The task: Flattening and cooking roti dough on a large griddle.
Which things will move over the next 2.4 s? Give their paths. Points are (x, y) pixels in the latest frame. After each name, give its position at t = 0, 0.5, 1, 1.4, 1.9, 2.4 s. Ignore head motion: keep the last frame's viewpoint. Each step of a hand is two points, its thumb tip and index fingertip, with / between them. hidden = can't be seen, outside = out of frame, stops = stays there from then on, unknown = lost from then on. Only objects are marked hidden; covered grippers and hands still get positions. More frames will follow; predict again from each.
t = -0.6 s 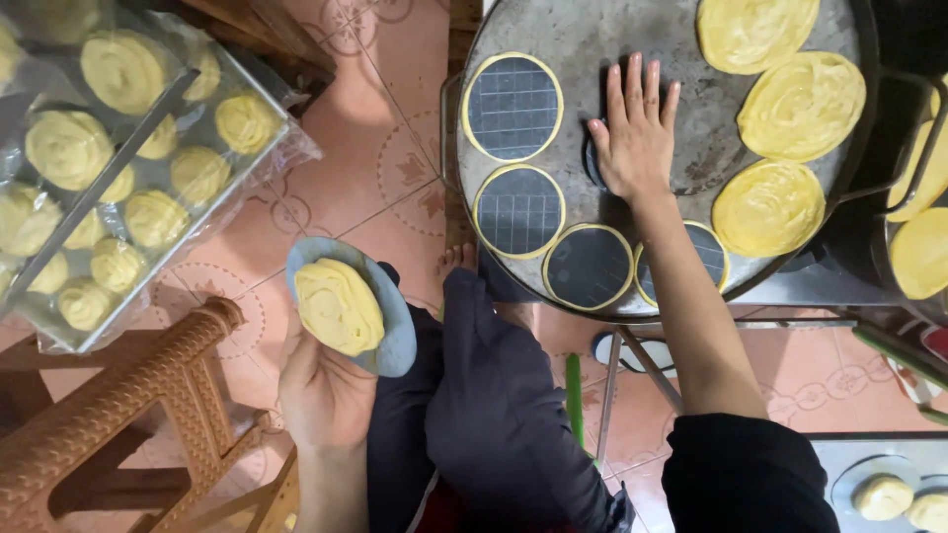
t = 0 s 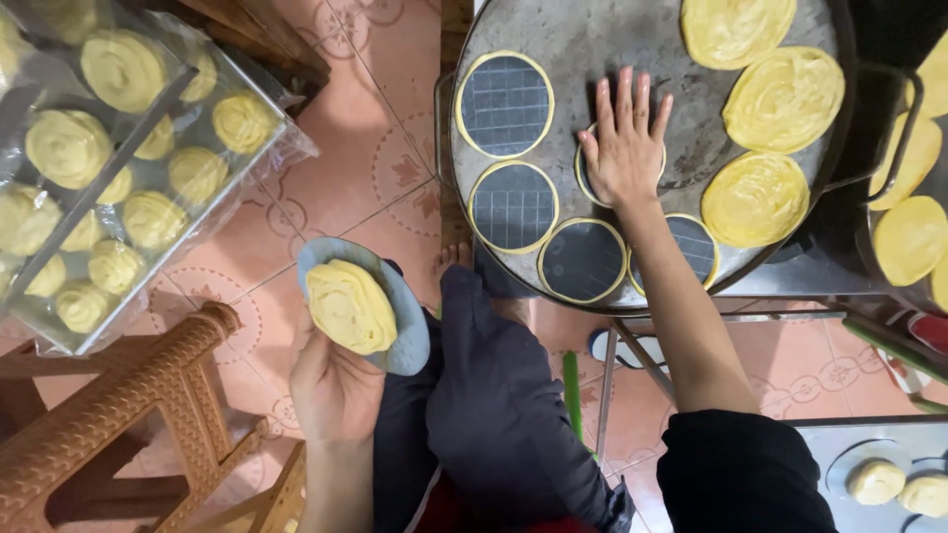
dark lined disc with flattened dough: (619, 163) (624, 159) (623, 170) (622, 164) (590, 9) (555, 18)
blue disc with coiled dough: (360, 306) (354, 308) (357, 304) (364, 311) (370, 303) (450, 304)
left hand: (321, 321)/(324, 280) (313, 324)/(317, 277) (306, 327)/(313, 290) (309, 332)/(318, 287) (316, 314)/(331, 270) (391, 309)/(401, 271)
right hand: (578, 132)/(606, 76) (613, 150)/(620, 102) (620, 178)/(597, 146) (627, 194)/(602, 161) (591, 79)/(568, 35) (529, 236)/(451, 255)

